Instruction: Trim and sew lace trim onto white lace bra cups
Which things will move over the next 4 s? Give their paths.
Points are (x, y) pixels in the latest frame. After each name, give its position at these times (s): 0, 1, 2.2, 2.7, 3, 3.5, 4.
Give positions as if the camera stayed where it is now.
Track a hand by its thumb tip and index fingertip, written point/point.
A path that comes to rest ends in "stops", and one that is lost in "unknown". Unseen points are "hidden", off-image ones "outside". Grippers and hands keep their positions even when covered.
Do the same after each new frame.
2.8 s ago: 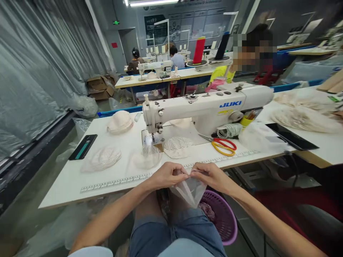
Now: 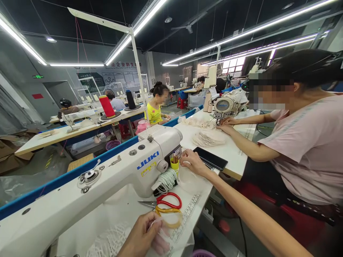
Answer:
sheer white mesh piece: (169, 234) outside (104, 221) hidden hidden hidden hidden
sheer white mesh piece: hidden hidden hidden hidden hidden (194, 183) (247, 187)
left hand: (165, 218)/(163, 228) (158, 219)/(171, 240) outside unknown
right hand: (181, 163)/(182, 165) (155, 235)/(158, 242) (97, 200)/(100, 191) (188, 176)/(189, 173) (188, 185)/(188, 185) (191, 173)/(193, 178) (250, 183)/(248, 186)

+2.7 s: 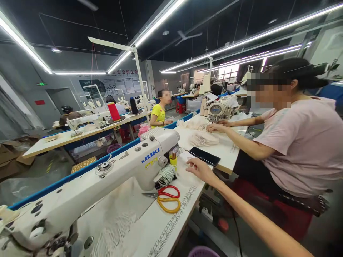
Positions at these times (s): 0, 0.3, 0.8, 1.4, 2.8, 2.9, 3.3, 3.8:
sheer white mesh piece: hidden hidden (191, 175) (224, 168) outside outside (111, 244) (125, 225)
right hand: (186, 169)/(186, 167) (186, 177)/(186, 178) (188, 167)/(190, 171) (226, 164)/(225, 167) outside outside (118, 217)/(119, 214) (114, 207)/(116, 200)

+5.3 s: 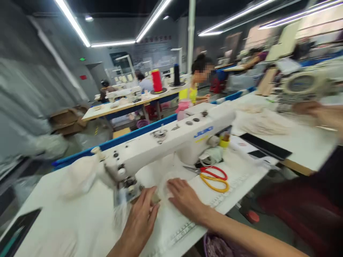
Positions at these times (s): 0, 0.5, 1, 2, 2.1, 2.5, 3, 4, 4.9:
white lace bra cup with mesh lining: hidden (132, 225) (139, 223) (140, 225) (138, 226) (143, 237) (142, 224) (145, 227) (143, 212)
stack of white lace cup pieces: (174, 194) (180, 181) stops
left hand: (156, 202)/(158, 189) outside/(111, 244) (98, 251)/(118, 231) (123, 217)/(119, 216) (124, 221)/(119, 220) (128, 224)/(124, 232) (130, 213)/(131, 215) (124, 210)/(130, 205) (122, 206)/(129, 206)

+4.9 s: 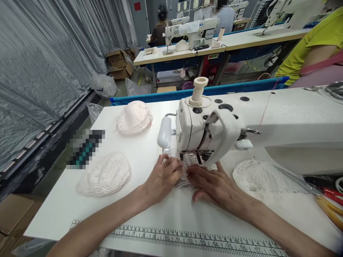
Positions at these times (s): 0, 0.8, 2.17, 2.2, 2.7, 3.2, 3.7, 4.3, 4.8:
white lace bra cup with mesh lining: (184, 178) (183, 176) (183, 169) (183, 168) (182, 163) (181, 162) (179, 160) (167, 196) (173, 238)
left hand: (175, 170)/(183, 174) (176, 179)/(181, 183) (177, 172)/(183, 172) (177, 171)/(183, 170) (177, 166)/(183, 166) (176, 169)/(181, 172) (176, 167)/(181, 163) (180, 212)/(182, 205) (178, 225)/(172, 218)
right hand: (191, 193)/(188, 177) (196, 183)/(187, 183) (192, 179)/(188, 169) (192, 177)/(188, 167) (194, 170)/(186, 162) (194, 176)/(188, 168) (194, 173)/(189, 165) (179, 188)/(182, 172) (180, 216)/(184, 215)

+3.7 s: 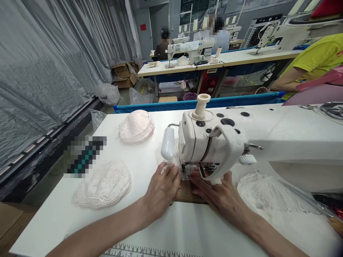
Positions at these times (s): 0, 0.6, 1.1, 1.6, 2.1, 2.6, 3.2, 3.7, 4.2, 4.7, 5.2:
white lace bra cup with mesh lining: (181, 171) (168, 211) outside outside outside outside outside outside outside outside outside
left hand: (178, 179)/(183, 175) (182, 230)/(184, 222) (180, 246)/(174, 238) outside unknown
right hand: (196, 186)/(191, 177) (181, 203)/(184, 185) (183, 235)/(187, 234) outside outside outside outside outside outside outside unknown

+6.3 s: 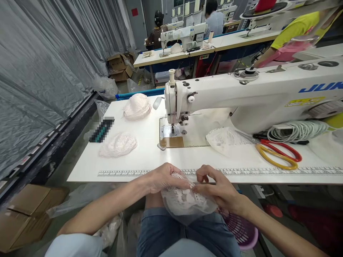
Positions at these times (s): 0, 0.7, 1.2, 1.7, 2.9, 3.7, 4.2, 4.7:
white lace bra cup with mesh lining: (186, 198) (169, 147) (170, 141) (167, 139) (168, 131) (168, 170) (175, 181) (177, 214)
left hand: (193, 186)/(190, 185) (167, 131)/(170, 133) (169, 132)/(173, 136) (173, 129)/(167, 131) (168, 134)/(173, 135) (170, 153)/(172, 149) (178, 178)/(174, 170) (183, 216)/(181, 200)
right hand: (202, 183)/(191, 192) (179, 140)/(176, 145) (178, 138)/(175, 141) (178, 135)/(174, 135) (179, 137)/(175, 136) (175, 151)/(174, 148) (179, 170)/(187, 175) (187, 201)/(193, 206)

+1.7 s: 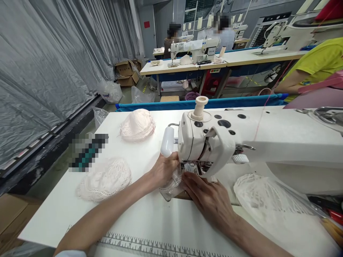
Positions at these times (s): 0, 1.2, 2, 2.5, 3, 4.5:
white lace bra cup with mesh lining: (173, 183) (175, 171) (172, 249) outside outside outside
left hand: (182, 167)/(173, 171) (175, 176)/(181, 177) (178, 217)/(180, 208) outside outside outside
right hand: (190, 182)/(184, 177) (191, 187)/(185, 180) (184, 208)/(182, 202) outside outside outside

